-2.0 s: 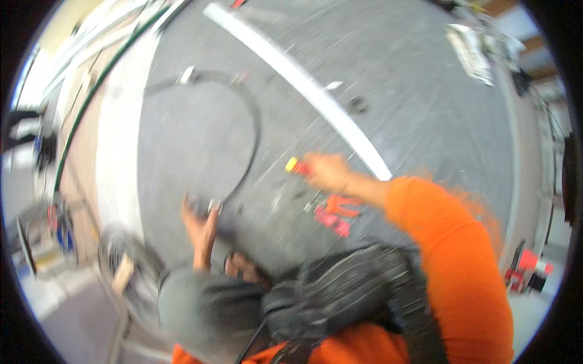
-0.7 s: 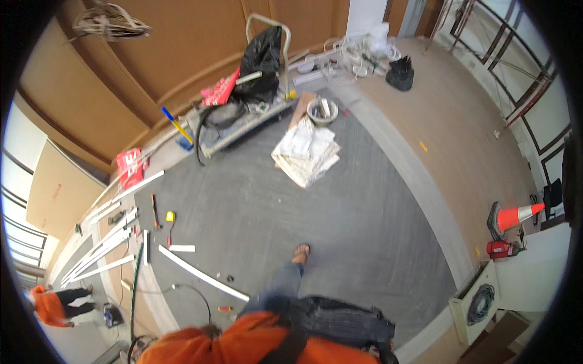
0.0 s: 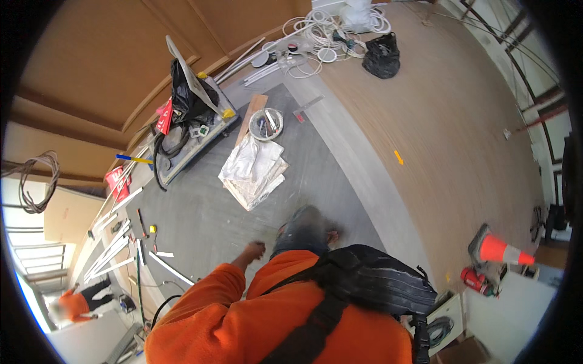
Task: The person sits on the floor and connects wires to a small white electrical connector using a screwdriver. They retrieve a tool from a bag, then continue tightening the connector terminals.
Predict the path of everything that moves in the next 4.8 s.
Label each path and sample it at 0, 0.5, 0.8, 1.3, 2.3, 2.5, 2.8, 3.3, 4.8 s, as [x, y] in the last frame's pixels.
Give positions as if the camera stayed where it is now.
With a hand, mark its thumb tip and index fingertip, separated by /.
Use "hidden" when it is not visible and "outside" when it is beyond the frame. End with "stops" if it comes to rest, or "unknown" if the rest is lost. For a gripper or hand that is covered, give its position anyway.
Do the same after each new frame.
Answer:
white woven sack: [357, 13] [357, 13] [357, 13] [357, 13] [355, 11] [353, 16] [356, 13] [364, 11] [369, 8]
left hand: [265, 250]/[266, 251] [325, 142]/[326, 144] [366, 55]/[363, 57] [398, 90]/[397, 97] outside [352, 1]/[349, 4] outside outside outside
right hand: [410, 291]/[409, 288] [472, 198]/[470, 200] [478, 162]/[476, 166] [457, 25]/[456, 28] [366, 1]/outside [371, 5]/[368, 5] [374, 1]/outside outside [366, 4]/[361, 6]

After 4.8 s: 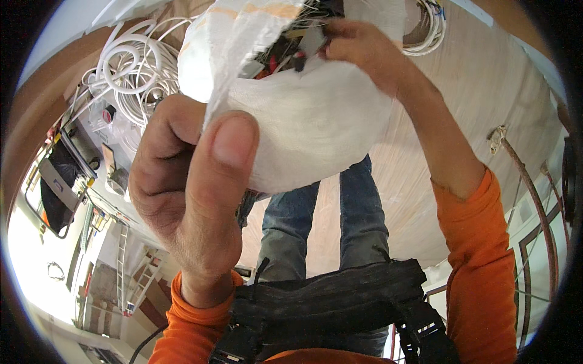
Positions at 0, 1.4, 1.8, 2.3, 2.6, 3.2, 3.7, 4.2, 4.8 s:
white woven sack: [296, 105] [262, 122] [237, 126] [203, 137] [196, 131] [176, 157] [222, 148] [227, 103] [249, 128]
gray metal plate: [225, 62] [225, 62] [225, 62] [225, 62] [225, 62] [218, 70] [194, 68] [220, 83] hidden
left hand: [212, 132]/[218, 161] [120, 228]/[147, 223] [89, 234]/[78, 188] [68, 236]/[38, 196] [39, 224]/[20, 194] [65, 215]/[25, 186] [176, 84]/[154, 20] [84, 42]/[90, 41] [110, 153]/[102, 132]
right hand: [324, 53]/[315, 26] [347, 74]/[338, 63] [276, 168]/[270, 157] [232, 193]/[215, 163] [204, 164]/[198, 148] [218, 37]/[214, 33] [227, 85]/[224, 74] [225, 137]/[226, 132] [259, 158]/[248, 137]

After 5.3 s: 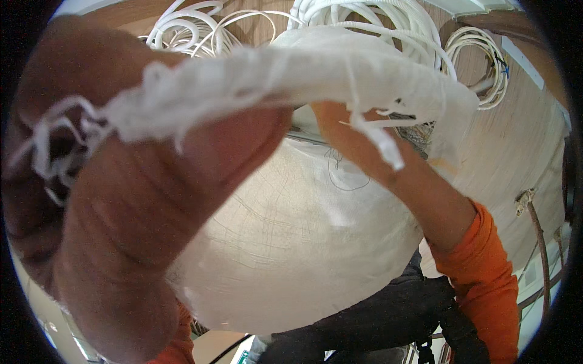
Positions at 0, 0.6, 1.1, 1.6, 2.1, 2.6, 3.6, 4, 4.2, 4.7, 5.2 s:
white woven sack: [314, 182] [291, 152] [303, 157] [311, 156] [310, 152] [347, 163] [357, 146] [374, 146] [377, 143] [316, 127] [332, 109]
gray metal plate: hidden hidden hidden hidden [326, 128] hidden hidden hidden [321, 167] [283, 143] [310, 143]
left hand: [177, 183]/[171, 154] [72, 199]/[74, 167] [127, 191]/[132, 142] [126, 194]/[138, 132] [85, 223]/[89, 160] [77, 245]/[82, 163] [70, 217]/[70, 160] [100, 188]/[103, 138] [136, 181]/[134, 139] [49, 124]/[54, 118] [94, 14]/outside
right hand: [319, 106]/[315, 87] [308, 105]/[302, 91] [288, 113]/[313, 109] [294, 104]/[317, 106] [379, 68]/[380, 63] [361, 99]/[359, 88] [358, 145]/[356, 135] [322, 186]/[322, 181] [308, 194]/[309, 191] [257, 175]/[257, 169] [269, 134]/[272, 122]

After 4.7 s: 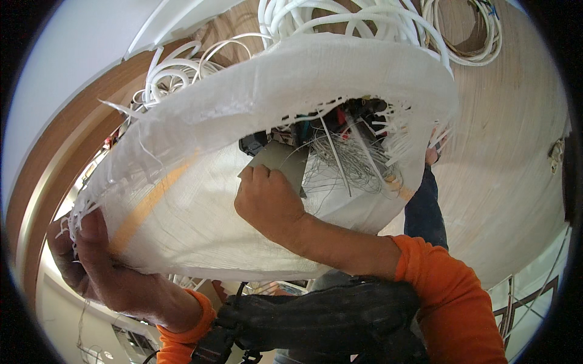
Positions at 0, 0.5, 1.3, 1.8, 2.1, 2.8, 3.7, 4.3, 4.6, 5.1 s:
white woven sack: [273, 155] [260, 144] [316, 116] [160, 162] [177, 195] [240, 110] [246, 159] [257, 158] [264, 163] [255, 174]
gray metal plate: [278, 164] [283, 166] [328, 185] [236, 126] [220, 116] [200, 104] [204, 138] stops
gray trunking strips: [307, 168] [307, 168] [307, 168] [307, 168] [307, 168] [307, 168] [236, 174] [266, 154] [266, 154] [268, 190]
left hand: [78, 214]/[80, 208] [71, 171]/[67, 148] [293, 297]/[255, 180] [213, 279]/[211, 275] [233, 294]/[223, 289] [253, 130]/[252, 117] [224, 219]/[221, 207] [310, 188]/[310, 165] [308, 187]/[316, 139] [302, 211]/[319, 178]
right hand: [263, 197]/[262, 191] [262, 159]/[262, 147] [436, 108]/[432, 112] [165, 245]/[181, 236] [229, 241]/[246, 213] [456, 105]/[436, 115] [393, 225]/[403, 211] [375, 258]/[384, 242] [386, 261]/[394, 245] [402, 237]/[402, 210]

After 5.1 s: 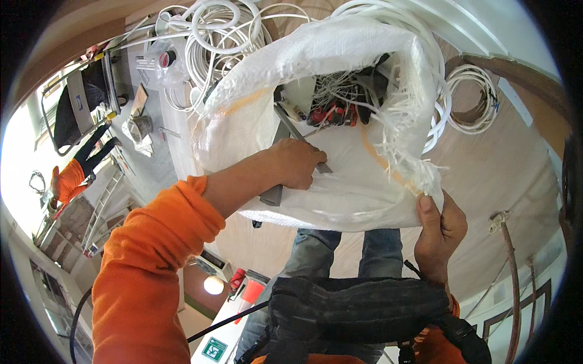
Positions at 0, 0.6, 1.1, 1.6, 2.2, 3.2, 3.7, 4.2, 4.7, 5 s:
white woven sack: [319, 127] [336, 128] [328, 127] [358, 124] [341, 121] [337, 113] [342, 124] [333, 121] [330, 125] [313, 141]
gray trunking strips: [281, 150] [287, 155] [282, 151] [309, 212] [294, 171] [285, 171] [304, 172] [304, 168] [302, 158] [311, 134]
left hand: [302, 179]/[321, 158] [312, 180]/[329, 159] [308, 187]/[321, 165] [334, 175]/[339, 163] [310, 130]/[321, 112] [268, 174]/[295, 162] [291, 164]/[311, 155] [290, 164]/[311, 154] [280, 151]/[307, 145] [280, 111]/[309, 99]
right hand: [423, 197]/[417, 186] [449, 162]/[462, 132] [433, 125]/[439, 116] [382, 158]/[360, 148] [345, 176]/[349, 167] [319, 134]/[317, 130] [353, 161]/[347, 151] [349, 122]/[357, 114] [335, 121]/[336, 111] [304, 147]/[310, 126]

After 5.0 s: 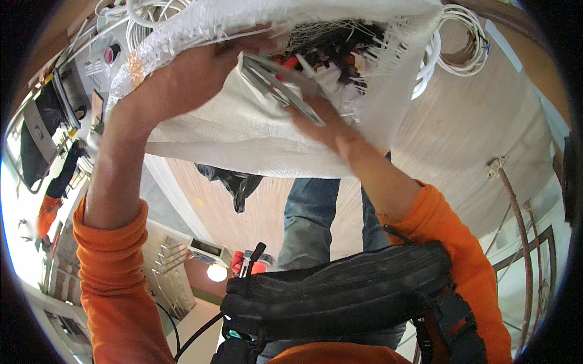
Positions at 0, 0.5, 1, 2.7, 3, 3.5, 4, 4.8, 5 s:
white woven sack: [287, 91] [323, 80] [300, 93] [313, 23] [343, 15] [325, 25] outside [334, 5] outside
gray trunking strips: [282, 88] [325, 78] [325, 78] hidden hidden hidden hidden hidden hidden
left hand: [235, 59]/[273, 36] [389, 15]/[403, 0] [300, 33]/[299, 8] outside outside [391, 5]/outside outside [274, 42]/[308, 34] [271, 39]/[307, 30]
right hand: [277, 106]/[280, 81] [277, 135]/[270, 116] [300, 139]/[294, 123] [380, 3]/[381, 2] [385, 10]/[381, 7] [338, 64]/[334, 30] [442, 4]/outside outside [456, 0]/outside

